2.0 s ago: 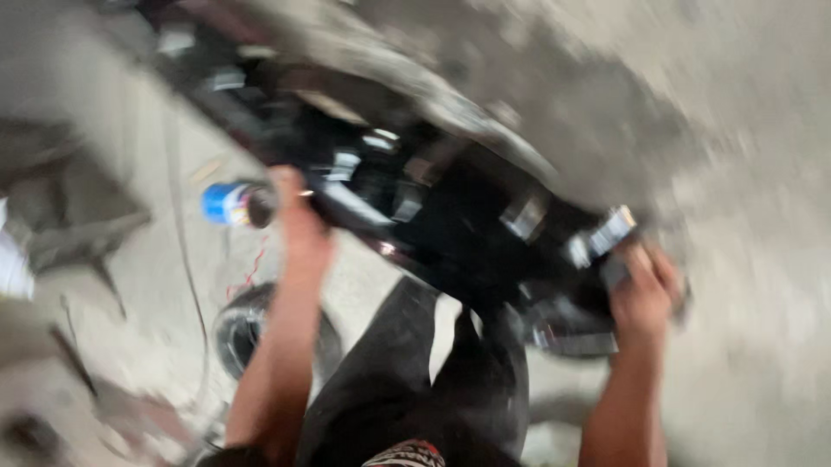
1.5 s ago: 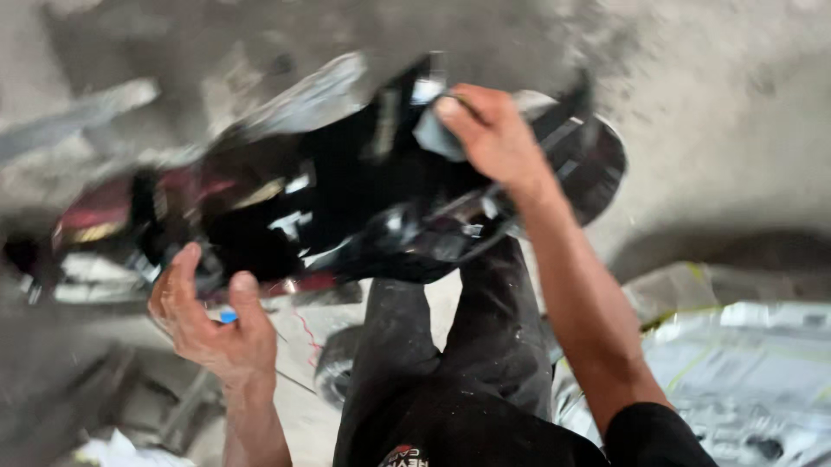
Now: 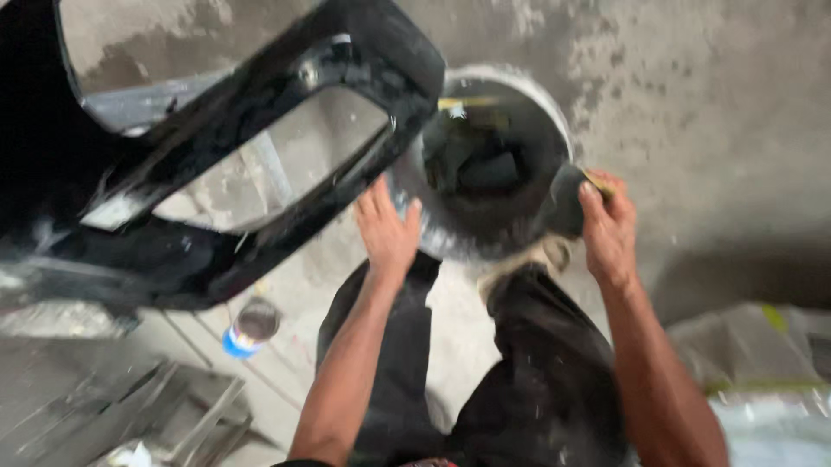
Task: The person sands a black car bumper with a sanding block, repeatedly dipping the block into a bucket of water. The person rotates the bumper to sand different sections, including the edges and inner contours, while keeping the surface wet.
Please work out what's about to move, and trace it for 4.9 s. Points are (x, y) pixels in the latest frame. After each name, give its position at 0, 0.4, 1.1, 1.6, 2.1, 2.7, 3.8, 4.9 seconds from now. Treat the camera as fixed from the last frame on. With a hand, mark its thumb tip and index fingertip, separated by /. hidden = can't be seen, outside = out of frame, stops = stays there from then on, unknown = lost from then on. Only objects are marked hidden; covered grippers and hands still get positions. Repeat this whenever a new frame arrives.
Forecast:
black car bumper: (91, 182) (91, 182) (91, 182) (91, 182) (91, 182) (91, 182) (132, 203) (177, 219)
grey and yellow sanding block: (571, 197) (578, 137) hidden hidden hidden (588, 16) (452, 62) (430, 30)
water bucket: (478, 162) (482, 165) (658, 22) (617, 26) (659, 59) (659, 76) stops
left hand: (416, 208)/(386, 180) (405, 131)/(394, 114) outside (544, 59)/(521, 26) (541, 77)/(514, 39) (363, 72)/(374, 57) (368, 73)/(370, 7) (388, 66)/(382, 61)
right hand: (590, 187)/(585, 178) (611, 122)/(596, 112) unknown

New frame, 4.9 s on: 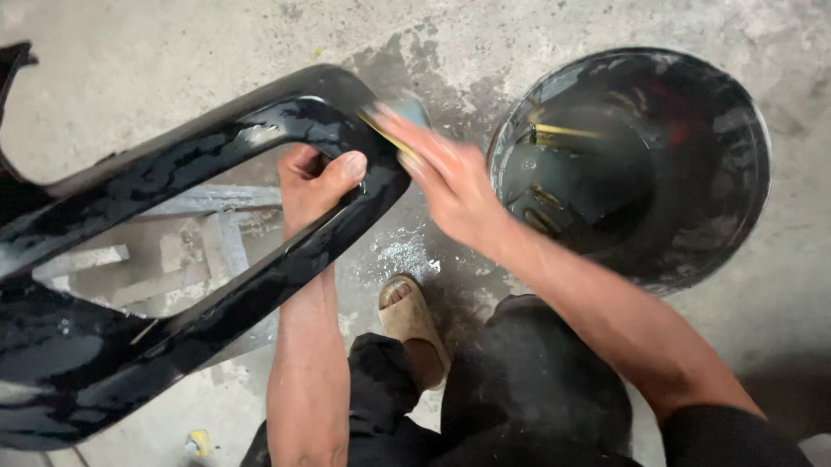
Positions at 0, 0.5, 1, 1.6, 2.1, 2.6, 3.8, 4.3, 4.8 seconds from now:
black car bumper: (84, 331) (87, 341) (80, 344) (82, 348) (98, 354) (96, 354) (1, 299) outside outside
grey and yellow sanding block: (397, 122) (390, 112) (412, 136) (329, 76) (410, 178) (407, 152) (310, 67) (264, 69) (220, 91)
left hand: (358, 160)/(353, 157) (347, 159)/(339, 132) (344, 160)/(331, 130) (352, 160)/(344, 161) (343, 161)/(339, 146) (337, 163)/(334, 141) (383, 139)/(377, 140) (390, 119)/(390, 105) (395, 122)/(399, 111)
right hand: (402, 155)/(375, 110) (432, 151)/(401, 113) (426, 161)/(388, 115) (372, 115)/(334, 76) (431, 195)/(405, 138) (440, 189)/(421, 143) (355, 71)/(308, 60) (275, 66)/(230, 67) (286, 78)/(241, 80)

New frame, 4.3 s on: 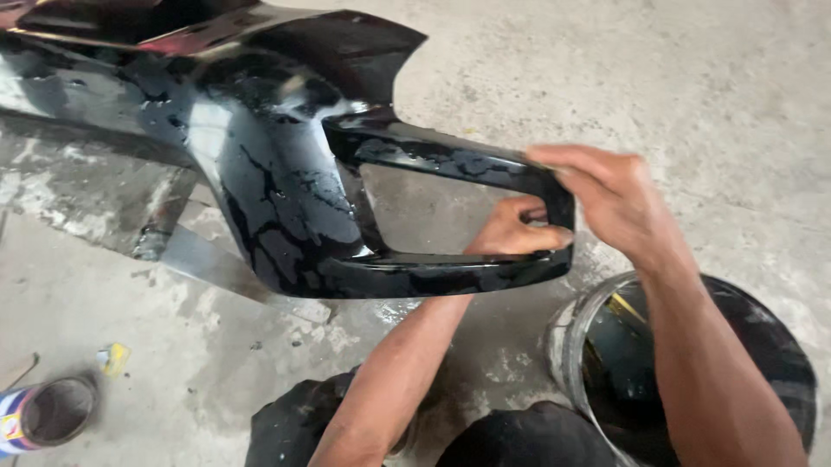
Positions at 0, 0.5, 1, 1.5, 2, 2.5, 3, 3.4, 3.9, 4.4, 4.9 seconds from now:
black car bumper: (260, 143) (260, 148) (272, 159) (281, 156) (279, 163) (285, 159) (286, 156) (286, 164) (288, 157) (291, 155) (298, 152)
grey and yellow sanding block: (539, 162) (496, 152) (534, 160) (455, 143) (421, 137) (468, 151) (378, 140) (382, 136) (446, 120) (361, 135) (380, 123)
left hand: (565, 236)/(565, 226) (566, 240)/(568, 234) (572, 240)/(573, 229) (573, 225)/(579, 208) (574, 232)/(582, 222) (559, 207)/(582, 201) (564, 209)/(580, 198) (555, 185)/(567, 175) (534, 177)/(570, 169) (515, 174)/(533, 163) (481, 174)/(504, 156)
right hand: (547, 165)/(520, 147) (543, 174)/(516, 156) (541, 170)/(514, 145) (472, 153)/(436, 133) (478, 161)/(450, 138) (481, 160)/(447, 136) (433, 155)/(387, 128) (425, 153)/(385, 127) (458, 142)/(427, 121) (411, 145)/(368, 121) (409, 133)/(367, 96)

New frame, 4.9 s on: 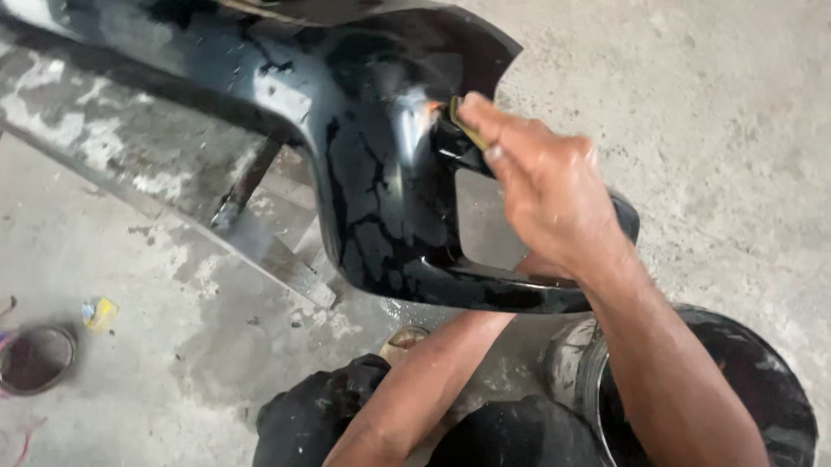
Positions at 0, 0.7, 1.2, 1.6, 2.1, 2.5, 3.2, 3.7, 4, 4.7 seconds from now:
black car bumper: (357, 136) (390, 141) (374, 141) (374, 141) (297, 169) (256, 100) (240, 82) (263, 122) (268, 142) (264, 135)
grey and yellow sanding block: (467, 125) hidden hidden hidden hidden (662, 460) (629, 205) (447, 190) (470, 245) (497, 196)
left hand: (532, 189)/(561, 174) (628, 264)/(635, 239) (575, 238)/(587, 239) (540, 271)/(554, 266) (568, 392)/(559, 384) (512, 417)/(523, 373) (422, 207)/(432, 125) (301, 92)/(296, 37) (301, 85)/(290, 45) (311, 87)/(297, 42)
right hand: (494, 140)/(462, 94) (675, 149)/(668, 114) unknown

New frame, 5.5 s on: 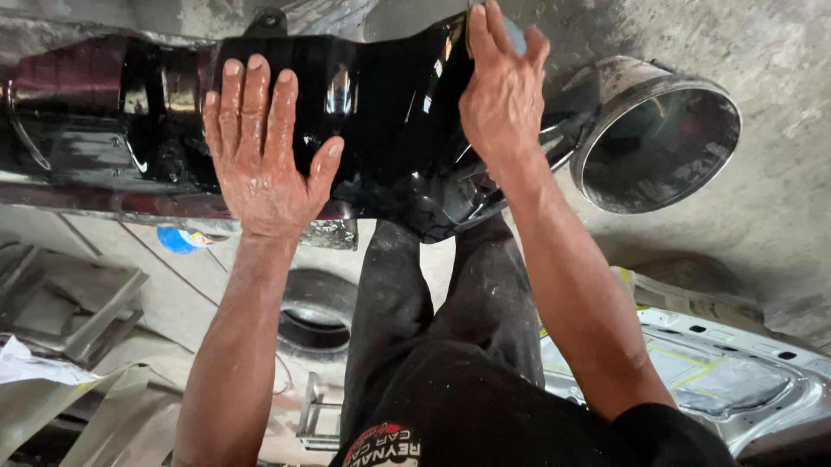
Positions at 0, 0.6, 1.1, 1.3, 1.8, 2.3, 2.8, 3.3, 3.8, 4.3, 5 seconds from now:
black car bumper: (292, 123) (283, 127) (259, 130) (247, 131) (232, 136) (229, 131) (225, 136) (227, 134) (224, 137) stops
grey and yellow sanding block: (500, 35) (462, 86) (455, 51) (444, 105) (452, 42) (471, 73) (471, 19) (423, 104) (410, 43) (410, 78) (431, 124)
left hand: (337, 135)/(286, 73) (346, 134)/(292, 71) (356, 130)/(300, 65) (362, 128)/(304, 62) (364, 125)/(307, 56) (371, 123)/(311, 53) (366, 126)/(308, 51) (365, 124)/(307, 54) (354, 116)/(309, 51) (352, 115)/(309, 56) (357, 116)/(313, 50)
right hand: (488, 96)/(478, 30) (456, 121)/(429, 65) (444, 127)/(416, 69) (432, 140)/(403, 86) (442, 117)/(413, 58) (466, 101)/(443, 47) (469, 94)/(436, 38) (405, 131)/(375, 71) (397, 116)/(368, 61) (392, 113)/(357, 56) (416, 157)/(381, 90)

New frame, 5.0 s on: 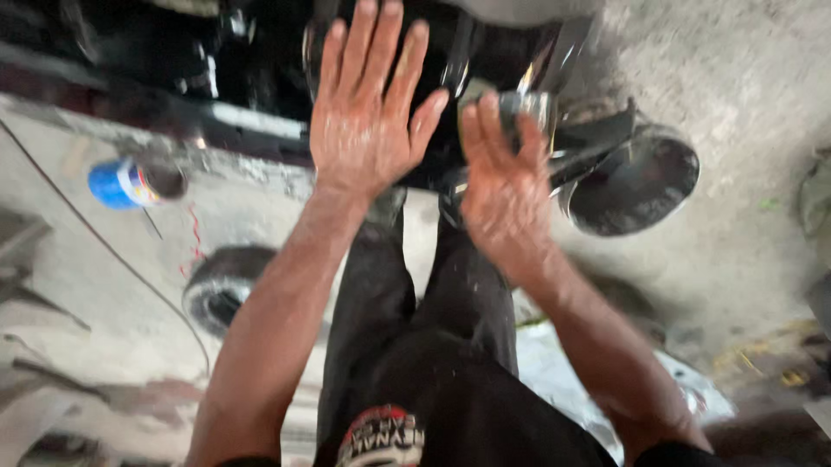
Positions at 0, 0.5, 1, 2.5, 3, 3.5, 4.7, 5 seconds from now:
black car bumper: (299, 78) (300, 93) (307, 84) (300, 87) (348, 90) (335, 87) (343, 92) (359, 86)
grey and yellow sanding block: (514, 119) (564, 46) (553, 59) (529, 55) (488, 144) (528, 49) (556, 24) (519, 58)
left hand: (442, 95)/(422, 21) (440, 95)/(421, 20) (433, 90)/(416, 18) (450, 155)/(452, 85) (341, 146)/(330, 87) (318, 104)/(292, 35) (308, 117)/(278, 41) (298, 120)/(271, 42)
right hand: (487, 147)/(478, 77) (535, 103)/(516, 51) (528, 114)/(522, 58) (512, 109)/(494, 55) (469, 180)/(445, 126) (494, 112)/(481, 50) (539, 73)/(504, 41) (520, 96)/(494, 55)

